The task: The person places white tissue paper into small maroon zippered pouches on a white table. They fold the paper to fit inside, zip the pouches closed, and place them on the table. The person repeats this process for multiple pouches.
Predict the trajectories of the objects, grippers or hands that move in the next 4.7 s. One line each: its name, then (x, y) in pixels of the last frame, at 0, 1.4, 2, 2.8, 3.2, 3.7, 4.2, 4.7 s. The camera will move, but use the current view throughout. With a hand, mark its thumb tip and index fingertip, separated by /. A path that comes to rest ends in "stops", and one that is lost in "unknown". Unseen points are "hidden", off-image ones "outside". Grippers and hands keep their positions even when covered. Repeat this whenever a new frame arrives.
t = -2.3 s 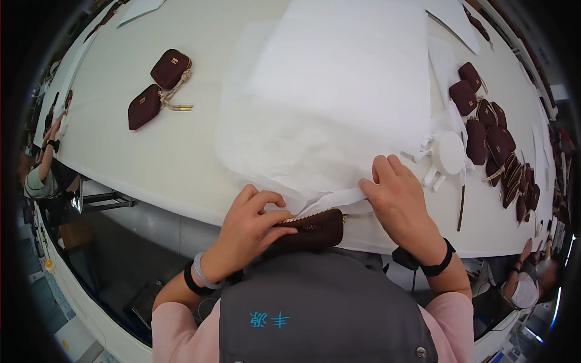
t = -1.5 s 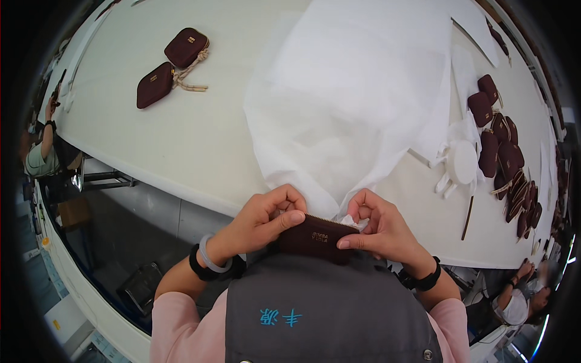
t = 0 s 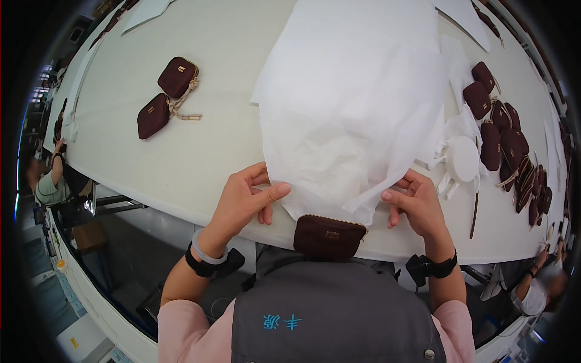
maroon zippered pouch: (329, 238) (330, 245) (332, 246) (336, 244) (336, 244) (336, 255) (336, 250) (335, 250)
white tissue paper sheet: (345, 134) (381, 149) (396, 165) (379, 152) (381, 162) (411, 195) (402, 174) (365, 243)
left hand: (289, 184)/(287, 175) (308, 247)/(309, 228) (311, 242)/(309, 234) (325, 197)/(319, 187) (305, 218)/(316, 207) (319, 252)/(319, 223) (340, 221)/(331, 198) (312, 226)/(331, 216)
right hand: (383, 192)/(381, 178) (357, 248)/(352, 228) (368, 236)/(357, 226) (363, 219)/(363, 219) (371, 214)/(373, 206) (370, 242)/(366, 221) (370, 232)/(364, 211) (390, 224)/(386, 211)

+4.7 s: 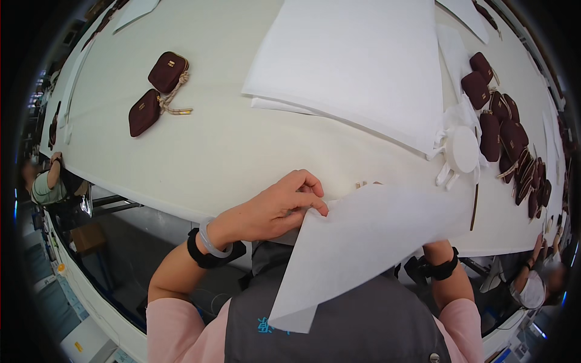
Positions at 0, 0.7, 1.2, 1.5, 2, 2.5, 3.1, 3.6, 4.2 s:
white tissue paper sheet: (363, 236) (365, 177) (359, 163) (365, 180) (376, 181) (374, 178) (349, 167) (337, 182) (332, 186)
left hand: (308, 219)/(327, 209) (325, 209)/(291, 226) (316, 215)/(309, 203) (322, 237)/(316, 222) (318, 242)/(311, 225) (318, 233)/(317, 213) (336, 225)/(340, 186) (342, 245)/(333, 210) (307, 222)/(302, 220)
right hand: (389, 216)/(384, 203) (354, 217)/(354, 206) (359, 215)/(356, 205) (355, 248)/(355, 221) (360, 240)/(359, 224) (356, 237)/(360, 220) (357, 179)/(354, 174) (371, 196)/(375, 171) (342, 236)/(349, 228)

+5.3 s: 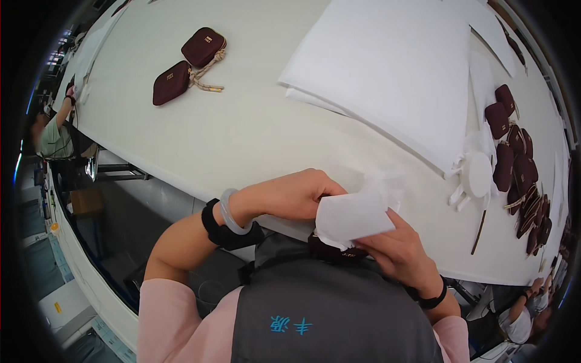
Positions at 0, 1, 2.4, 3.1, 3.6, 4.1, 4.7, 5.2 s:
maroon zippered pouch: (338, 251) (338, 254) (347, 250) (354, 245) (355, 250) stops
white tissue paper sheet: (358, 211) (370, 226) (356, 214) (354, 195) (341, 201) (341, 198) (331, 201) (336, 198)
left hand: (334, 215)/(345, 213) (345, 213)/(352, 210) (327, 251)/(327, 228) (359, 242)/(372, 222) (350, 252)/(361, 238) (351, 251)/(360, 234) (342, 254)/(353, 243) (347, 254)/(361, 231)
right hand: (363, 246)/(353, 229) (360, 248)/(354, 232) (382, 247)/(375, 226) (381, 222)/(373, 221) (365, 228)/(357, 230) (365, 222)/(356, 224) (361, 233)/(360, 230) (364, 229)/(364, 223)

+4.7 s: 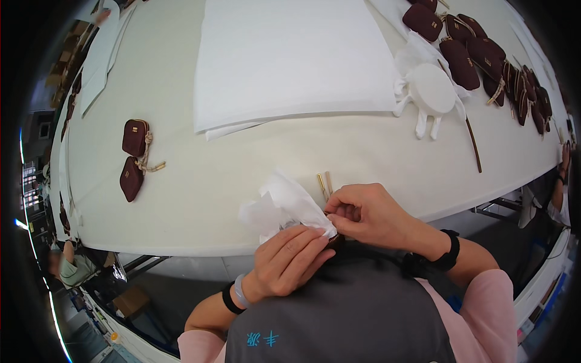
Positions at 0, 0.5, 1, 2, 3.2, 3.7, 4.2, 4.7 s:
maroon zippered pouch: (334, 240) (335, 241) (341, 240) (308, 253) (307, 244) (310, 244) (316, 241) (321, 237)
white tissue paper sheet: (287, 208) (292, 201) (292, 200) (313, 230) (314, 229) (308, 227) (317, 227) (320, 231)
left hand: (327, 249)/(323, 237) (332, 247)/(327, 221) (336, 251)/(335, 225) (298, 243)/(290, 233) (291, 241)/(290, 229) (310, 260)/(297, 245) (311, 253)/(298, 245) (303, 248)/(290, 238)
right hand: (334, 221)/(334, 217) (337, 215)/(334, 209) (342, 220)/(341, 211) (353, 222)/(331, 221) (353, 242)/(326, 231) (326, 245)/(317, 236) (350, 248)/(326, 241) (352, 227)/(345, 213)

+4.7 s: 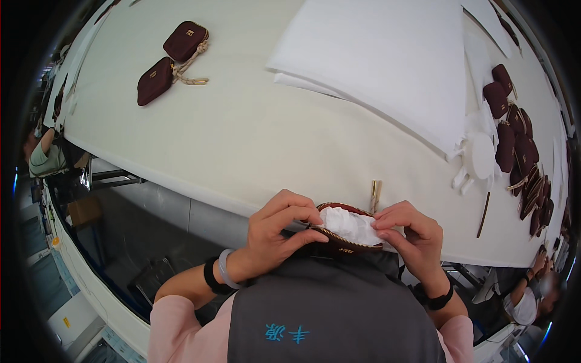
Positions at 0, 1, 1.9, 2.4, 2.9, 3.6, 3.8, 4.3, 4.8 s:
maroon zippered pouch: (347, 232) (344, 247) (355, 211) (350, 217) (360, 219) (356, 219) (355, 218) (343, 209) (348, 223)
white tissue paper sheet: (349, 226) (345, 248) (356, 210) (349, 217) (362, 218) (358, 218) (357, 217) (358, 207) (358, 197)
left hand: (323, 236)/(318, 221) (310, 231)/(325, 220) (315, 196)/(332, 194) (316, 205)/(333, 204) (333, 218)/(336, 209) (331, 238)/(341, 218) (329, 235)/(336, 222) (344, 175)/(335, 174) (352, 205)/(344, 196)
right hand: (377, 235)/(379, 220) (375, 249)/(375, 234) (388, 208)/(389, 203) (371, 223)/(382, 217) (389, 229)/(391, 212) (388, 233)/(384, 223) (387, 232)/(384, 225) (370, 189)/(372, 181) (365, 203)/(368, 201)

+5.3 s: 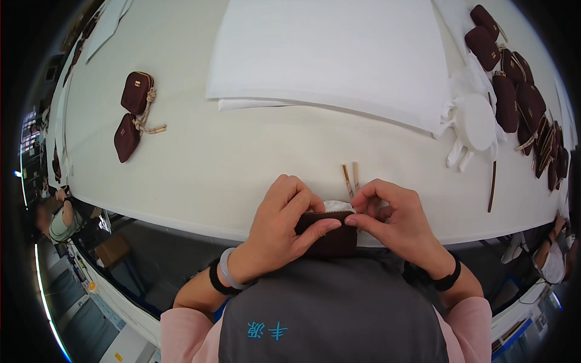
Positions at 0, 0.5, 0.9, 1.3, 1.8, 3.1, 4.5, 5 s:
maroon zippered pouch: (329, 234) (326, 238) (332, 238) (332, 234) (333, 231) (327, 210) (329, 228) (343, 239)
left hand: (334, 224)/(315, 213) (331, 239)/(317, 222) (335, 236)/(323, 220) (338, 223)/(328, 209) (336, 196)/(328, 195) (335, 221)/(313, 165) (331, 215)/(338, 207) (352, 230)/(358, 215)
right hand: (351, 220)/(356, 206) (350, 232)/(353, 216) (347, 236)/(350, 221) (349, 219)/(353, 210) (341, 195)/(343, 203) (326, 257)/(324, 191) (360, 223)/(353, 215) (371, 238)/(367, 231)

